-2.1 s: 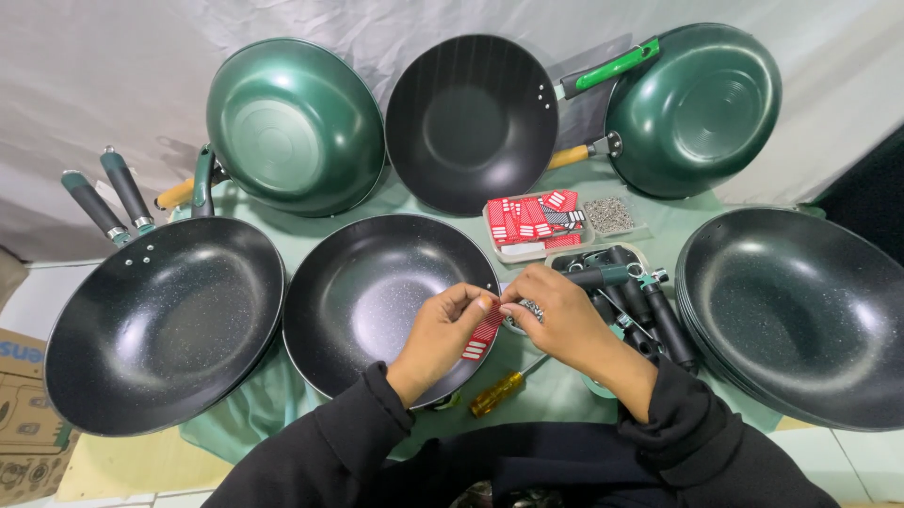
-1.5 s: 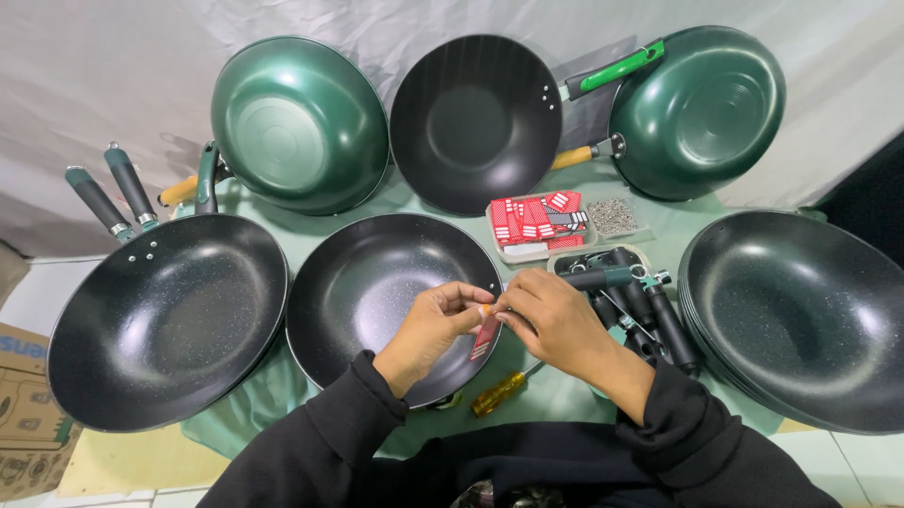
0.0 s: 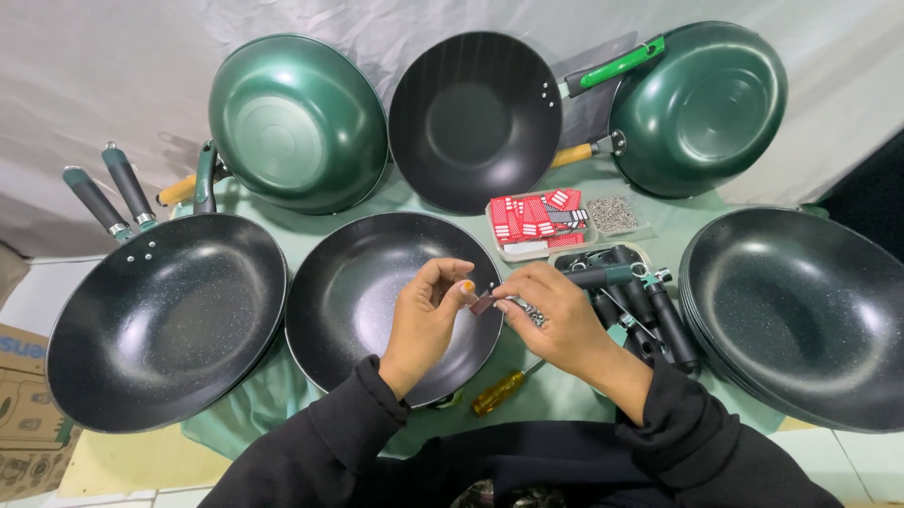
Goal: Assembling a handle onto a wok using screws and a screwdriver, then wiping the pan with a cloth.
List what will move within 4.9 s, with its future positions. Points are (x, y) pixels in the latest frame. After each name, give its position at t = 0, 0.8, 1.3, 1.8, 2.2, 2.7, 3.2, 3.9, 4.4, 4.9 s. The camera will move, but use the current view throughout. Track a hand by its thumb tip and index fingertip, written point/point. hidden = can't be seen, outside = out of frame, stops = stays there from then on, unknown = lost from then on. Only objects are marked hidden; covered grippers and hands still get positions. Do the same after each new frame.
red patterned hang tag: (483, 302) (498, 333) (562, 313) (611, 298) (606, 262) (601, 224) hidden hidden hidden hidden
left hand: (468, 283)/(471, 270) (486, 289)/(488, 282) (548, 286)/(544, 281) (603, 272)/(603, 276) (625, 264)/(625, 264) (629, 265)/(625, 265) (634, 269)/(632, 270) (638, 269)/(633, 260) (641, 274)/(633, 262) (637, 265)/(626, 269)
right hand: (501, 299)/(497, 297) (493, 302)/(499, 297) (556, 289)/(551, 289) (633, 287)/(628, 279) (640, 292)/(639, 284) (639, 284)/(650, 262) (640, 284)/(657, 255) (643, 286)/(657, 250) (640, 283)/(658, 251) (636, 275)/(639, 263)

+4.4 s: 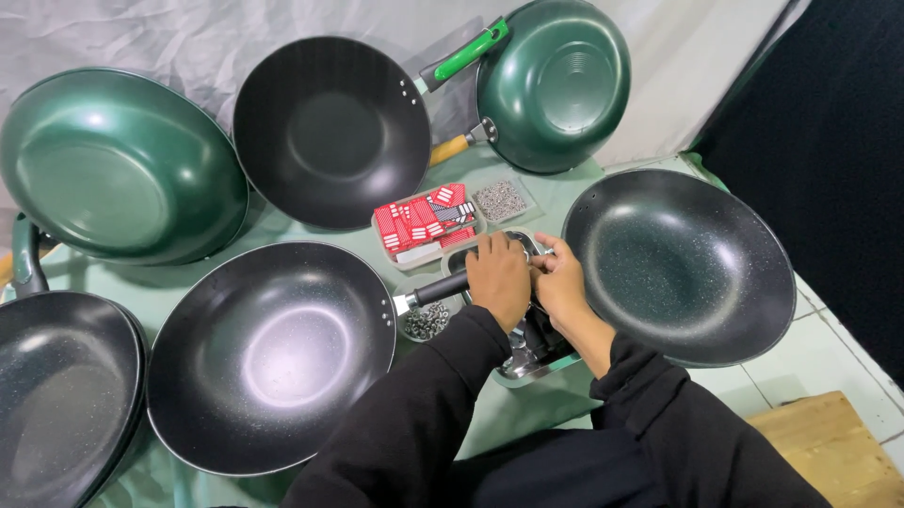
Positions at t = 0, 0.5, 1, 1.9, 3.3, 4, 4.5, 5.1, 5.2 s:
right hand: (525, 273)/(536, 238) (520, 266)/(520, 253) (526, 257)/(524, 255) (529, 257)/(525, 259) (529, 260)/(526, 265) (535, 256)/(531, 262) (524, 258)/(526, 249) stops

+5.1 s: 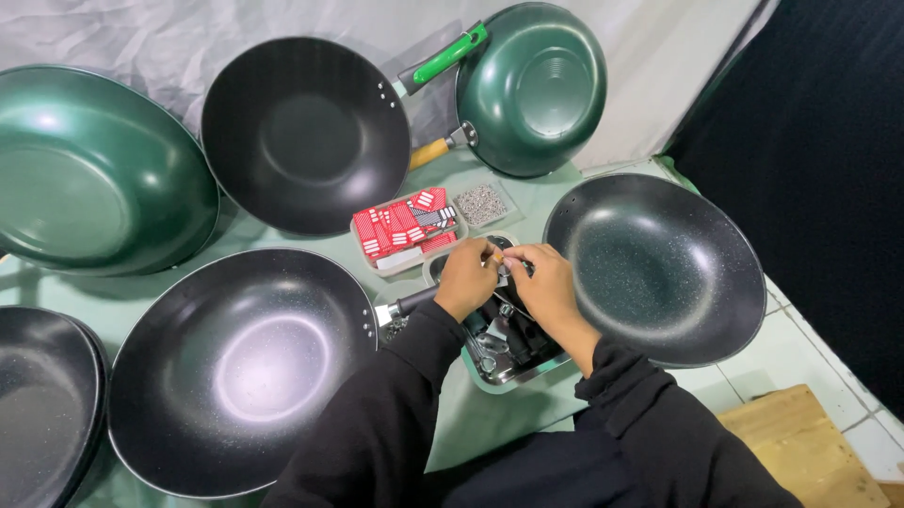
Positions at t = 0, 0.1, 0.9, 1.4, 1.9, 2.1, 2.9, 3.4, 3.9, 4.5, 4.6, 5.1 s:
left hand: (496, 257)/(498, 261) (498, 257)/(497, 261) (497, 258)/(496, 263) (494, 258)/(497, 264) (494, 262)/(495, 263) (495, 261)/(496, 263) (496, 259)/(496, 266) (494, 261)/(497, 266) (495, 261)/(497, 264) (494, 261)/(495, 265) (494, 261)/(495, 263) (465, 271)/(469, 265)

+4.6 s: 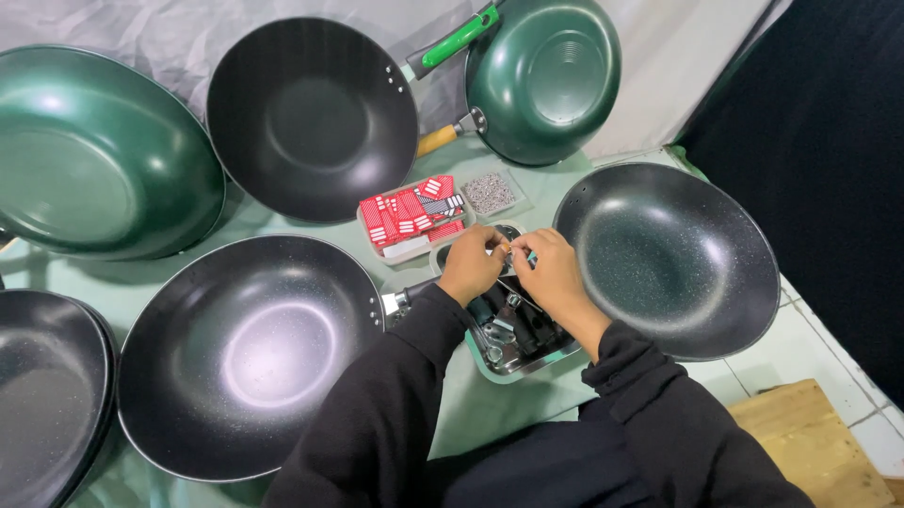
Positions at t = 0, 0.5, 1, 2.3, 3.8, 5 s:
black speckled wok with black and green handle: (251, 358) (251, 358) (241, 367) (264, 343) (280, 363) (273, 360)
yellow-green patterned cloth: hidden hidden (322, 460) hidden (290, 384) (250, 404)
left hand: (503, 248)/(504, 250) (474, 257)/(477, 252) (371, 326)/(380, 316) (335, 415)/(353, 386) (310, 410)/(305, 355) (282, 389)/(268, 387)
right hand: (515, 251)/(515, 249) (516, 251)/(513, 248) (445, 289)/(438, 288) (311, 450)/(313, 447) (402, 303)/(407, 282) (401, 306)/(400, 291)

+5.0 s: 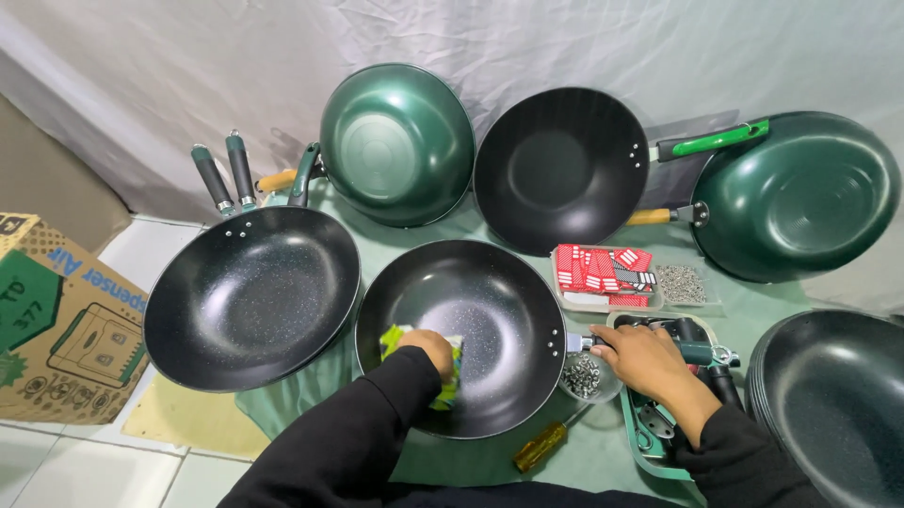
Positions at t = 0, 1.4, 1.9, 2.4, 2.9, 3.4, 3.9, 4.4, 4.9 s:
yellow-green patterned cloth: (422, 364) (415, 342) (507, 326) (432, 295) (455, 373) (505, 320) (424, 298) (467, 374) (505, 319)
left hand: (448, 366)/(435, 359) (449, 337)/(442, 341) (510, 345)/(519, 324) (448, 317)/(439, 300) (483, 363)/(477, 370) (509, 349)/(509, 327) (447, 309)/(437, 303) (493, 367)/(490, 371) (516, 358)/(524, 328)

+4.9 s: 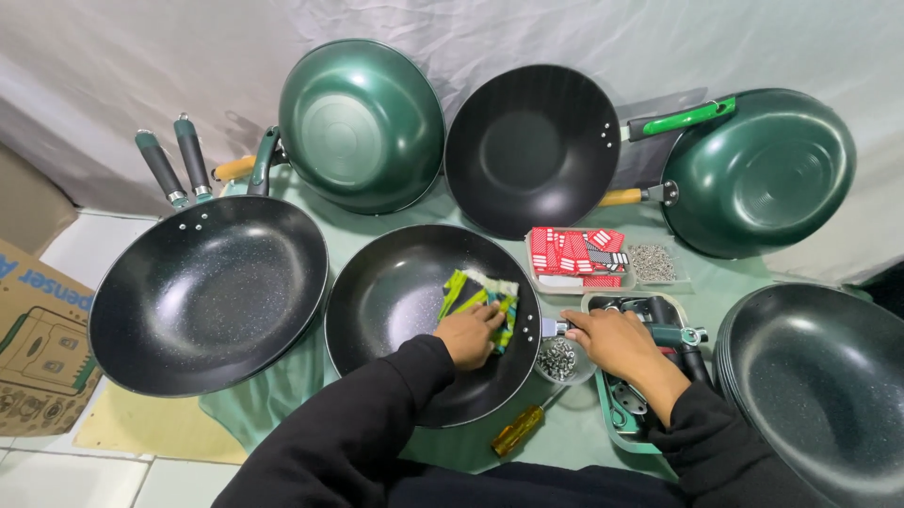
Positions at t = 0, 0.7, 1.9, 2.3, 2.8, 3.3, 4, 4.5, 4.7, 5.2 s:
yellow-green patterned cloth: (480, 305) (386, 314) (374, 309) (476, 381) (446, 292) (400, 327) (474, 268) (372, 279) (360, 311) (466, 387)
left hand: (492, 344)/(500, 313) (436, 310)/(428, 310) (426, 311)/(422, 315) (478, 366)/(472, 371) (467, 308)/(459, 287) (448, 327)/(451, 330) (483, 304)/(499, 272) (405, 280)/(395, 273) (409, 307)/(405, 311) (466, 369)/(464, 366)

